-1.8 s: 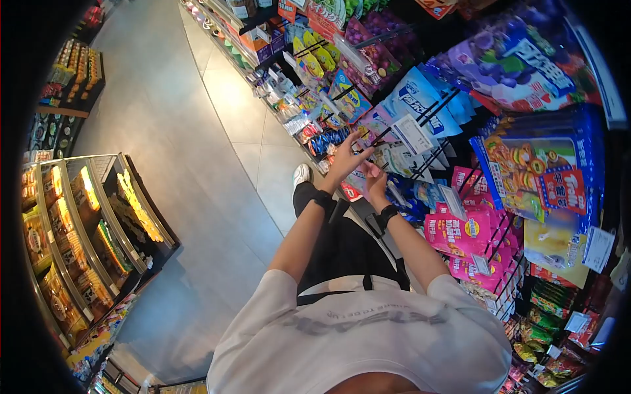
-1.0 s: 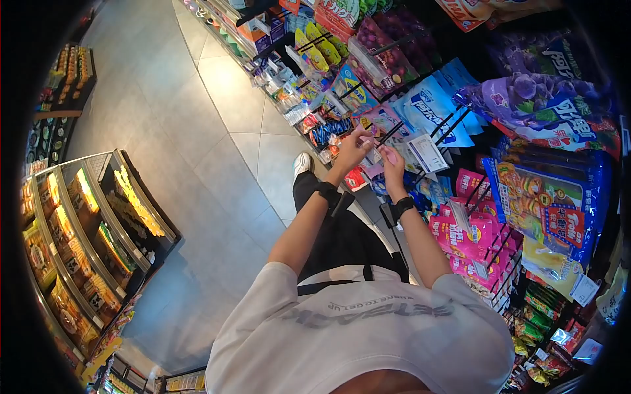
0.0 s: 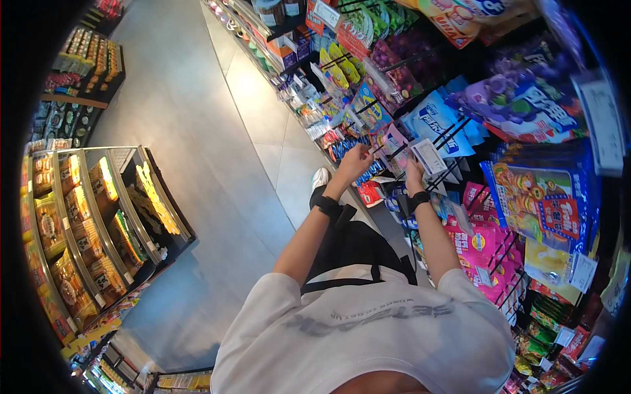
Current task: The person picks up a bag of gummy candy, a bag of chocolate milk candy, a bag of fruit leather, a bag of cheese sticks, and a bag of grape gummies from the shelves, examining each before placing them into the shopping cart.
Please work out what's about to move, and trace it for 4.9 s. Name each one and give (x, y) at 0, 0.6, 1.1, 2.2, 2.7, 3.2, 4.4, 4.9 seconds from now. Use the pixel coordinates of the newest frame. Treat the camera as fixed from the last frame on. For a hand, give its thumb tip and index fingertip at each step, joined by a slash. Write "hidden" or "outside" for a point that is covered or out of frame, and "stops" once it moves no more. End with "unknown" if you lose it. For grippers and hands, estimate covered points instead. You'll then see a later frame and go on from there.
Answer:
pink fruit leather bag: hidden (449, 393) (449, 393) (449, 393) (449, 393) (448, 393) outside outside
left hand: (373, 156)/(367, 150) (407, 261)/(407, 252) outside outside outside outside outside outside
right hand: (407, 153)/(411, 151) (405, 232)/(402, 227) (401, 338)/(399, 333) outside outside outside outside outside

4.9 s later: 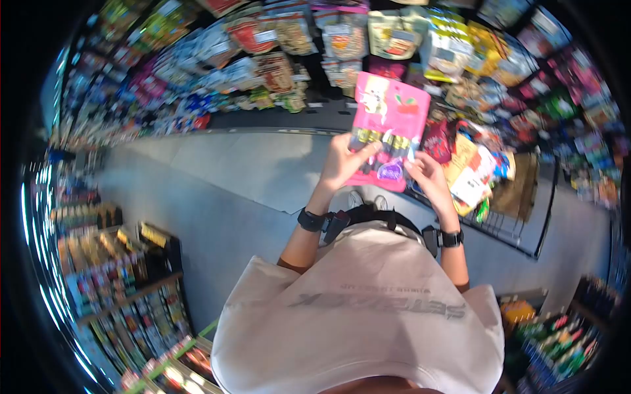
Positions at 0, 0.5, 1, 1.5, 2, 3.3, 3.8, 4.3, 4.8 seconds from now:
pink fruit leather bag: (387, 130) (334, 159) (231, 192) (215, 192) (216, 158) (359, 196) (452, 304) (493, 348) (546, 330)
left hand: (379, 147)/(378, 142) (314, 180)/(314, 179) (203, 216)/(207, 217) (196, 209)/(199, 210) (200, 176)/(200, 169) (334, 187)/(343, 180) (454, 313)/(454, 306) (495, 360)/(499, 353) (551, 335)/(553, 331)
right hand: (407, 166)/(407, 158) (350, 182)/(364, 193) (237, 211)/(241, 206) (215, 210)/(223, 209) (224, 172)/(229, 168) (351, 218)/(359, 211) (441, 327)/(447, 319) (484, 363)/(485, 360) (536, 342)/(539, 338)

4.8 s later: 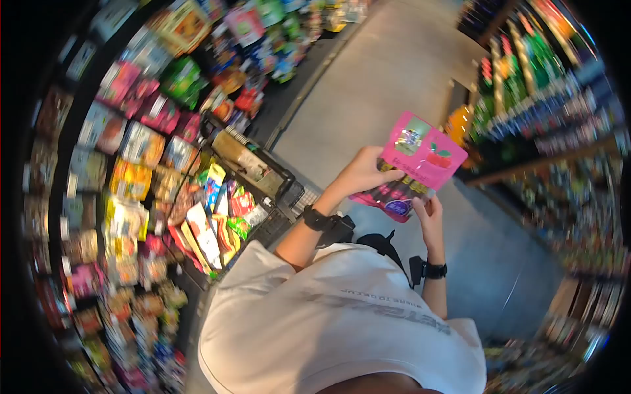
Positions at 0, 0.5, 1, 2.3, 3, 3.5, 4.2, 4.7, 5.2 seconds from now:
pink fruit leather bag: (411, 165) (372, 60) (293, 62) (205, 119) (205, 123) (201, 122) (192, 127) stops
black wire shopping cart: (232, 202) (232, 202) (223, 211) (242, 220) (239, 221) (240, 223) (241, 225) (232, 219) (224, 217)
left hand: (402, 175)/(403, 162) (365, 86)/(354, 80) (261, 119)/(246, 130) (262, 158)/(255, 161) (261, 158)/(254, 160) (261, 158)/(255, 161) (262, 158)/(256, 161) (250, 141)/(242, 153) (265, 150)/(258, 159)
right hand: (414, 199)/(416, 186) (383, 91)/(380, 88) (305, 79)/(298, 77) (221, 121)/(220, 123) (220, 127)/(218, 128) (213, 128)/(215, 132) (211, 124)/(213, 127) (198, 108)/(199, 111) (205, 163)/(202, 173)

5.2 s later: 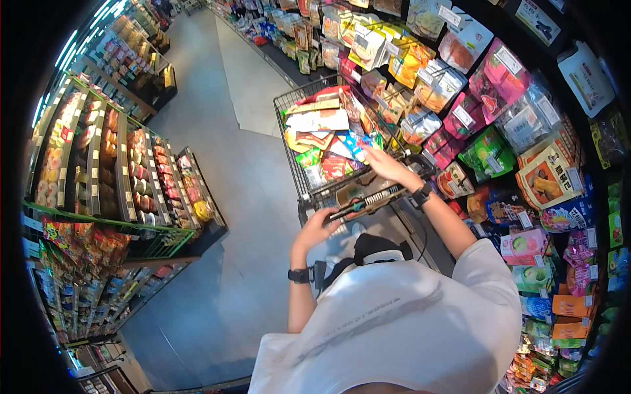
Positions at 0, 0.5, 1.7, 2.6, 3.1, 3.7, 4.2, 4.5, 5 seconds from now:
blue cheese stick bag: (354, 145) (357, 144) (266, 172) (198, 120) (207, 65) (216, 36) (234, 15) (249, 21) (260, 22)
left hand: (339, 224)/(337, 212) (289, 218)/(286, 212) (220, 229)/(226, 225) (186, 121)/(187, 118) (195, 57)/(199, 60) (203, 28)/(206, 32) (225, 10)/(231, 15) (239, 13)/(242, 20) (251, 15)/(248, 21)
right hand: (364, 155)/(362, 147) (341, 160)/(353, 160) (268, 175)/(261, 163) (198, 106)/(205, 93) (202, 61)/(207, 59) (209, 30)/(211, 31) (228, 10)/(231, 12) (240, 12)/(242, 12) (244, 15)/(244, 18)

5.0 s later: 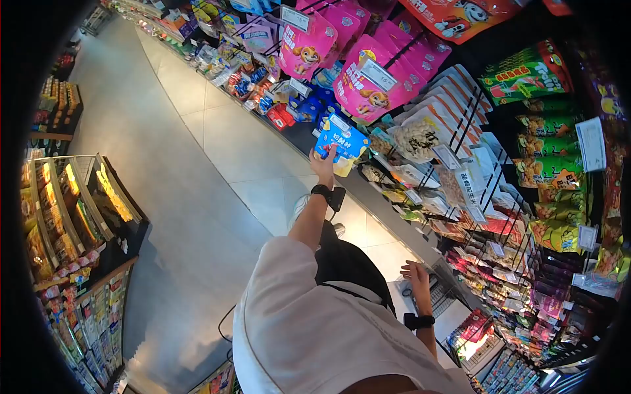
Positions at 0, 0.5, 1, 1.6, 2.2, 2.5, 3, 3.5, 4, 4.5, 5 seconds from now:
blue cheese stick bag: (340, 144) (344, 136) (343, 136) (336, 128) stops
left hand: (334, 147)/(314, 147) (335, 141)/(314, 142) (336, 137)/(316, 142) (335, 145)/(315, 147) (411, 218)/(410, 218) (455, 290)/(451, 288) (474, 355)/(471, 354) (489, 356)/(487, 355) (495, 339)/(493, 337) (485, 352)/(483, 350) (482, 353)/(481, 350)
right hand: (412, 265)/(406, 263) (397, 270)/(390, 268) (389, 279)/(382, 277) (384, 290)/(377, 288) (403, 335)/(400, 329) (397, 380)/(396, 376) (422, 381)/(422, 377) (459, 378)/(459, 375) (477, 346)/(476, 344) (474, 334)/(472, 334) (481, 349)/(482, 350)

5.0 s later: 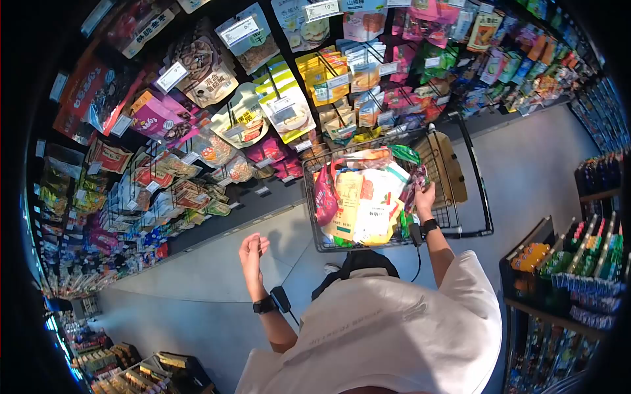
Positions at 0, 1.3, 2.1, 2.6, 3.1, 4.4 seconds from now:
purple grape gummy bag: (415, 187) (317, 246) (208, 333) (171, 341) (126, 319) (93, 270)
left hand: (255, 237)/(259, 234) (304, 253)/(304, 245) (202, 339)/(208, 336) (169, 346)/(178, 348) (121, 324)/(127, 322) (85, 275)/(87, 273)
right hand: (417, 185)/(427, 183) (353, 260)/(352, 260) (219, 331)/(221, 328) (170, 336)/(171, 332) (124, 312)/(128, 313) (92, 269)/(94, 266)

